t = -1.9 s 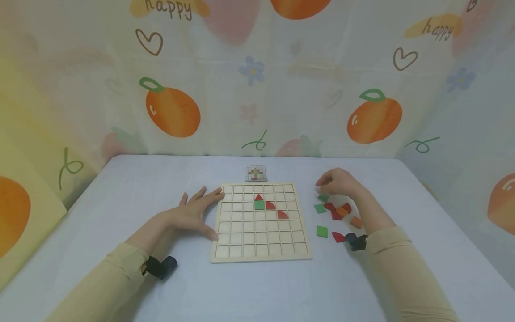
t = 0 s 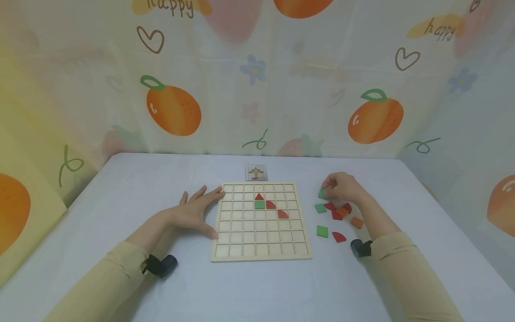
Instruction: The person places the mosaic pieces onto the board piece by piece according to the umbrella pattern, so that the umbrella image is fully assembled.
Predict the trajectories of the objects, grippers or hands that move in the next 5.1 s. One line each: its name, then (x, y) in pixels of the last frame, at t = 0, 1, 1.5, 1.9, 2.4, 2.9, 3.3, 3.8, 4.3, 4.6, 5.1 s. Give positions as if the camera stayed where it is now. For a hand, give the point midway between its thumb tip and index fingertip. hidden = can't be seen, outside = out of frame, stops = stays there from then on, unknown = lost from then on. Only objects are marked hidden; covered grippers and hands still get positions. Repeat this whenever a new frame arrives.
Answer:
green square mosaic piece: (323, 193) (306, 192) (292, 196) (281, 202) (273, 208) (272, 212) stops
right hand: (318, 192) (301, 188) (287, 192) (276, 197) (268, 205) (266, 208) (266, 210) (267, 211) (266, 210) (269, 206) (289, 197)

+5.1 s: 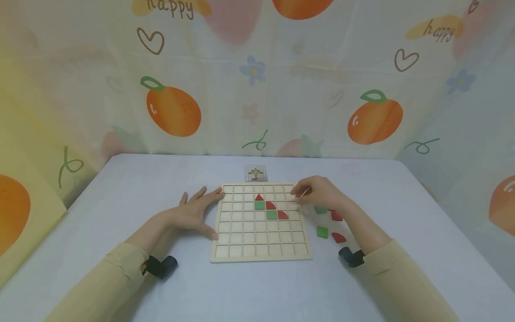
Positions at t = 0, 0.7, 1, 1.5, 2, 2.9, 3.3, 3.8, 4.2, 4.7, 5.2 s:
orange square mosaic piece: (342, 212) (342, 212) (342, 212) (342, 213) (342, 212) (343, 211) (343, 211) (343, 211) (341, 208) (326, 203) (307, 205)
right hand: (289, 198) (322, 205) (330, 210) (334, 212) (335, 213) (336, 213) (336, 213) (336, 211) (333, 206) (318, 201) (300, 202)

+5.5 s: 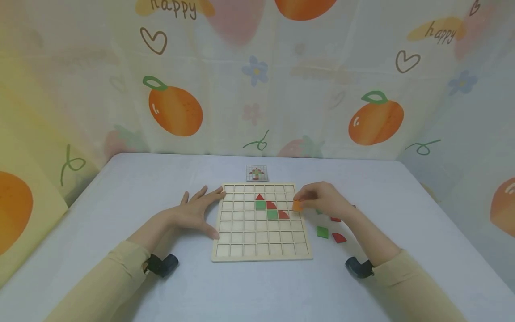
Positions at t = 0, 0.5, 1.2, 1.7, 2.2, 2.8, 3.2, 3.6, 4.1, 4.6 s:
orange square mosaic piece: (298, 206) (281, 208) (263, 214) stops
right hand: (291, 203) (274, 204) (258, 209) (256, 210) (255, 210) (257, 210) (258, 207) (266, 204) (286, 196) (303, 198)

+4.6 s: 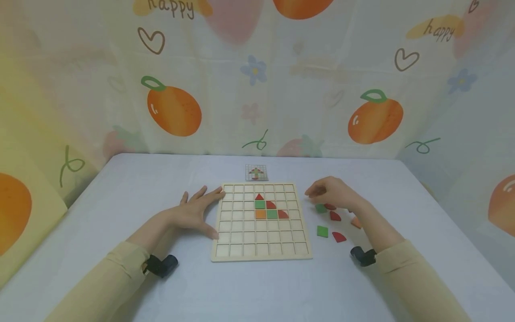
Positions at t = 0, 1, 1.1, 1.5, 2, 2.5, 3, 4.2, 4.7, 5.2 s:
green square mosaic piece: (321, 208) (321, 208) (320, 209) (320, 207) (320, 205) (319, 204) (311, 199) (276, 207) (263, 209) (253, 211)
right hand: (303, 198) (311, 206) (312, 206) (312, 206) (312, 206) (312, 204) (305, 199) (269, 208) (255, 208) (248, 207)

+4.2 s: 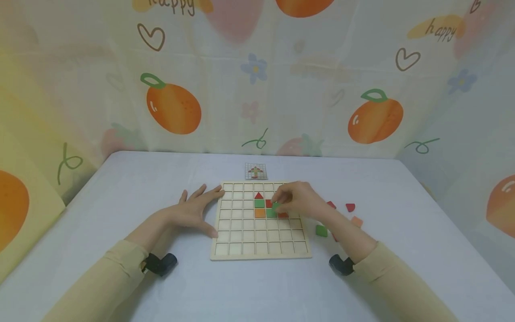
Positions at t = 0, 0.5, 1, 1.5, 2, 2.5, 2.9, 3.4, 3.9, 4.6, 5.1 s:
green square mosaic piece: (276, 207) (263, 209) (253, 210) (251, 212) stops
right hand: (269, 207) (255, 207) (247, 206) (245, 207) (244, 209) (245, 208) (245, 207) (257, 204) (283, 195) (312, 195) (321, 202)

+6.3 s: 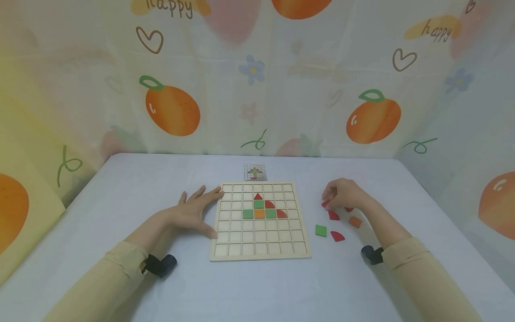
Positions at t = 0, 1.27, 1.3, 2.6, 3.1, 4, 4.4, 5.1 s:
red quarter-circle mosaic piece: (326, 203) (298, 195) (296, 196) (255, 197) (250, 203) stops
right hand: (319, 204) (290, 198) (289, 198) (250, 192) (244, 198) (244, 202) (243, 197) (274, 188)

